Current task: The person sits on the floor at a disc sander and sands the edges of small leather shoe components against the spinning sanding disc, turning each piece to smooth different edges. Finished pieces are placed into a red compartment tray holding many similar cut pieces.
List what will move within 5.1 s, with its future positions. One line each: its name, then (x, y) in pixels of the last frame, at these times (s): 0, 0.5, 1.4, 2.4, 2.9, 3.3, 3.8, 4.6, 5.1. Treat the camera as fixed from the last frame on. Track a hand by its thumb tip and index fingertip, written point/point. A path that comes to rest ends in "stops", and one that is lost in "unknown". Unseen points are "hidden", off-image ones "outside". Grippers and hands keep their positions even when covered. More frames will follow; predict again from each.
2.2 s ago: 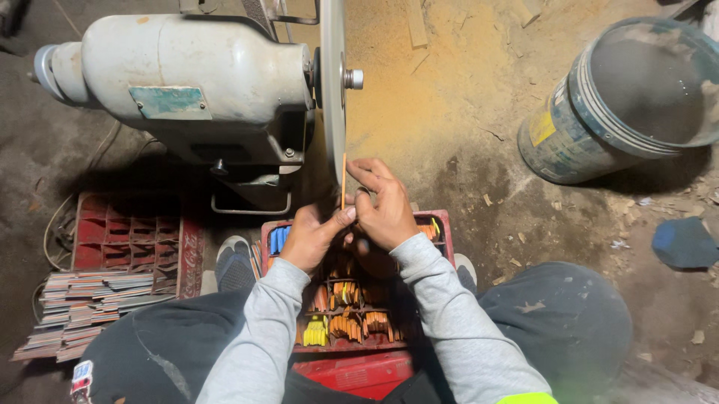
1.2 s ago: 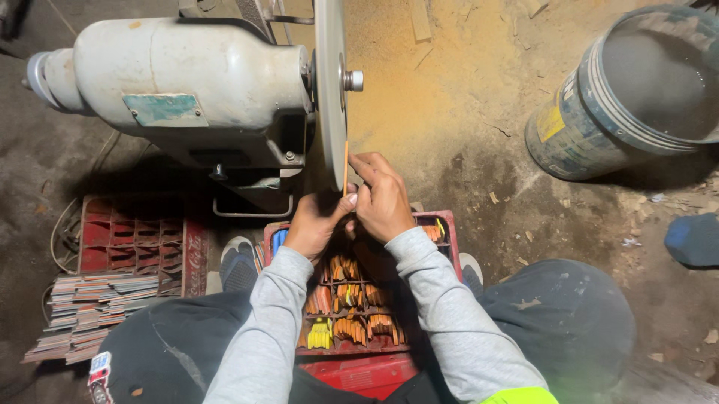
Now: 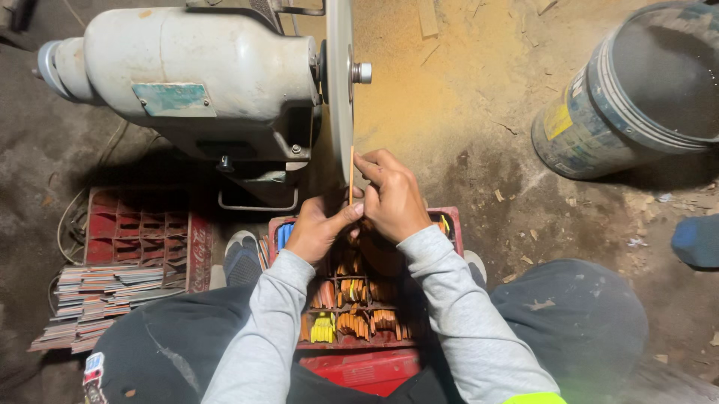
curved orange leather piece: (352, 176) (365, 215) (352, 159) (364, 181) (353, 161) (358, 207) (355, 165) (360, 203) (356, 164)
left hand: (360, 207)/(360, 202) (387, 262)/(376, 245) (361, 191)/(366, 188) (371, 208)/(375, 209) (359, 188)/(359, 200) (362, 226)/(360, 215) (361, 194)/(360, 205) (365, 231)/(365, 214) (361, 194)/(358, 204)
right hand: (375, 184)/(355, 156) (380, 225)/(372, 203) (378, 174)/(358, 148) (384, 180)/(372, 170) (373, 180)/(355, 152) (386, 203)/(371, 199) (375, 179)/(358, 159) (375, 211)/(366, 203) (373, 182)/(358, 160)

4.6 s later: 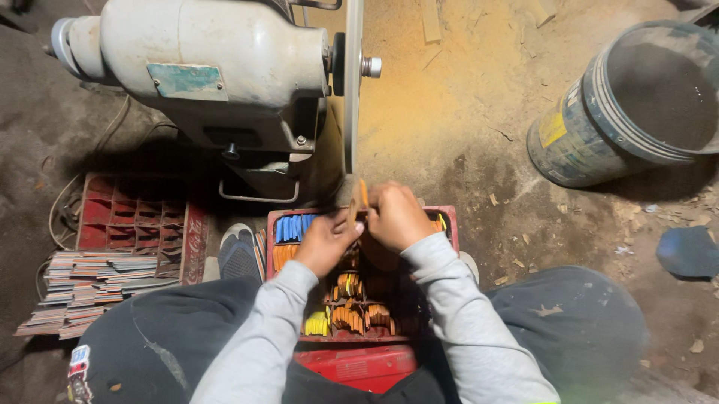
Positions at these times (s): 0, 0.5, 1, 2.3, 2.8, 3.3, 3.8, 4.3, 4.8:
curved orange leather piece: (361, 198) (359, 157) (357, 166) (359, 203) (373, 189) (361, 166) (357, 160) (350, 217) (365, 213)
left hand: (364, 225)/(365, 210) (363, 188)/(359, 198) (359, 196)/(357, 202) (358, 218)/(355, 203) (371, 234)/(359, 199) (374, 194)/(370, 181) (363, 190)/(366, 188) (343, 241)/(333, 213) (365, 237)/(353, 208)
right hand: (375, 206)/(367, 198) (375, 176)/(362, 154) (369, 184)/(358, 158) (381, 200)/(366, 189) (372, 202)/(388, 199) (382, 179)/(366, 154) (375, 178)/(358, 149) (385, 222)/(365, 213) (383, 215)/(377, 205)

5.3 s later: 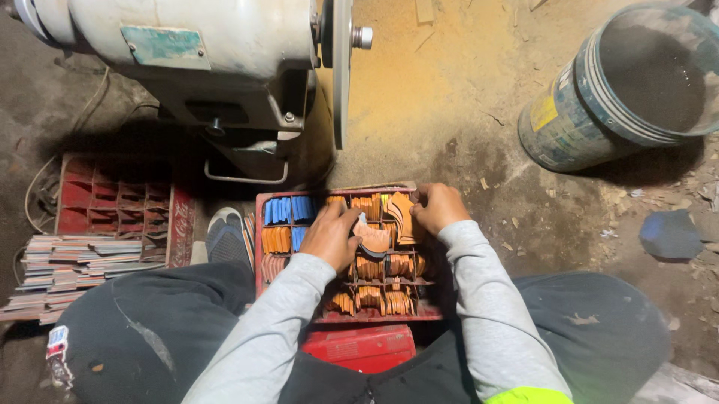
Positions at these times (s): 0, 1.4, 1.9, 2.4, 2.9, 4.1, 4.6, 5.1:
curved orange leather piece with pale back: (372, 237) (367, 179) (345, 136) (344, 149) (352, 168) (346, 133) (351, 184) (347, 130)
left hand: (357, 241)/(359, 211) (353, 203)/(347, 178) (351, 168)/(354, 165) (349, 180)/(351, 175) (352, 197)/(349, 183) (352, 165)/(354, 166) (345, 215)/(338, 192) (350, 166)/(352, 164)
right hand: (414, 207)/(418, 199) (371, 177)/(375, 174) (367, 150)/(351, 124) (368, 162)/(349, 136) (374, 170)/(359, 152) (363, 147)/(349, 119) (371, 184)/(359, 179) (359, 149)/(348, 118)

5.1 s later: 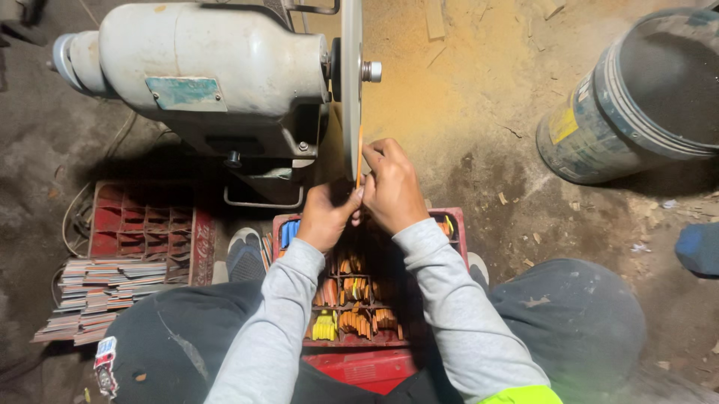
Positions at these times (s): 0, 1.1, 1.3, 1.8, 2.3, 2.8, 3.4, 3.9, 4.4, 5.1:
curved orange leather piece with pale back: (359, 156) (360, 160) (359, 166) (368, 201) (360, 163) (365, 218) (376, 203) (359, 162) (363, 200) (359, 166)
left hand: (364, 191)/(366, 189) (363, 193)/(365, 189) (361, 198)/(362, 198) (359, 235)/(351, 213) (364, 196)/(369, 190) (371, 253)/(362, 238) (379, 232)/(363, 200) (365, 192)/(368, 186) (372, 224)/(361, 202) (365, 194)/(367, 192)
right hand: (372, 175)/(360, 145) (374, 178)/(359, 141) (371, 181)/(358, 144) (388, 210)/(375, 203) (378, 176)/(361, 144) (375, 231)/(368, 209) (403, 178)/(388, 181) (383, 172)/(363, 152) (386, 198)/(369, 188) (379, 178)/(362, 161)

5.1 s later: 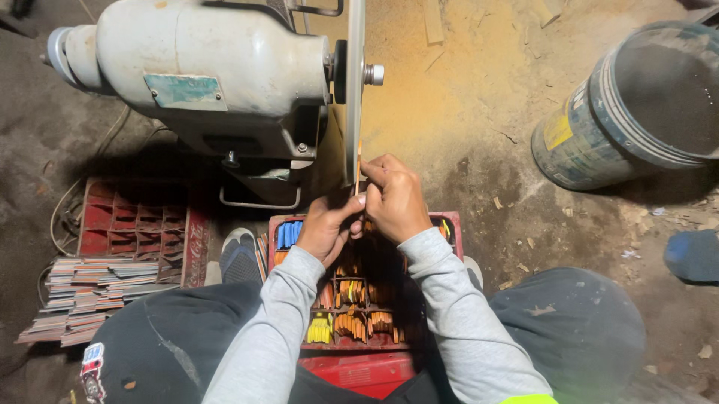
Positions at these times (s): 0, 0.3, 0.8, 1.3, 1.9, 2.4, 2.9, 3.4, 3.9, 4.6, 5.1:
curved orange leather piece with pale back: (358, 168) (356, 203) (363, 178) (358, 180) (377, 198) (364, 172) (358, 177) (369, 203) (359, 178) (377, 211) (358, 168)
left hand: (364, 197)/(365, 195) (368, 230)/(370, 220) (370, 208)/(367, 193) (362, 210)/(364, 206) (377, 243)/(362, 207) (372, 204)/(373, 194) (360, 205)/(365, 204) (365, 234)/(360, 211) (363, 211)/(368, 203) (375, 247)/(371, 223) (362, 199)/(364, 196)
right hand: (378, 181)/(361, 163) (378, 206)/(362, 197) (386, 188)/(371, 172) (383, 193)/(364, 177) (382, 210)/(390, 203) (388, 184)/(371, 161) (373, 192)/(359, 165) (393, 207)/(379, 196) (375, 189)/(360, 160) (406, 210)/(393, 197) (377, 186)/(363, 154)

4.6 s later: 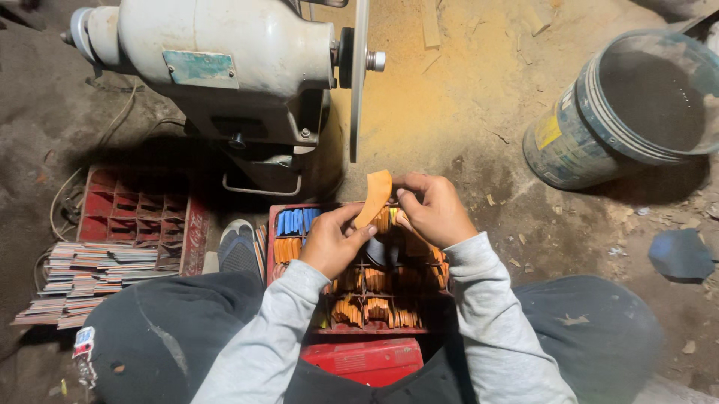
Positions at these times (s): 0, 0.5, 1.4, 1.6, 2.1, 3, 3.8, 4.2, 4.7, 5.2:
curved orange leather piece with pale back: (375, 196) (359, 154) (423, 213) (417, 226) (415, 226) hidden hidden hidden hidden hidden
curved dark gray leather piece: (376, 252) (376, 252) (376, 252) (378, 251) (377, 251) (372, 205) (356, 158) (355, 163) (360, 167) (359, 154)
left hand: (373, 232)/(370, 209) (361, 184)/(363, 182) (352, 221)/(347, 202) (365, 230)/(361, 210) (366, 233)/(361, 219) (376, 235)/(352, 200) (367, 180)/(364, 176) (363, 191)/(362, 187) (369, 196)/(363, 185) (366, 176)/(366, 176)
right hand: (404, 194)/(391, 182) (376, 172)/(363, 141) (434, 210)/(439, 200) (428, 221)/(434, 215) (431, 224)/(436, 216) (373, 212)/(376, 196) (378, 161)/(363, 134) (379, 174)/(363, 148) (382, 183)/(368, 159) (374, 165)/(363, 140)

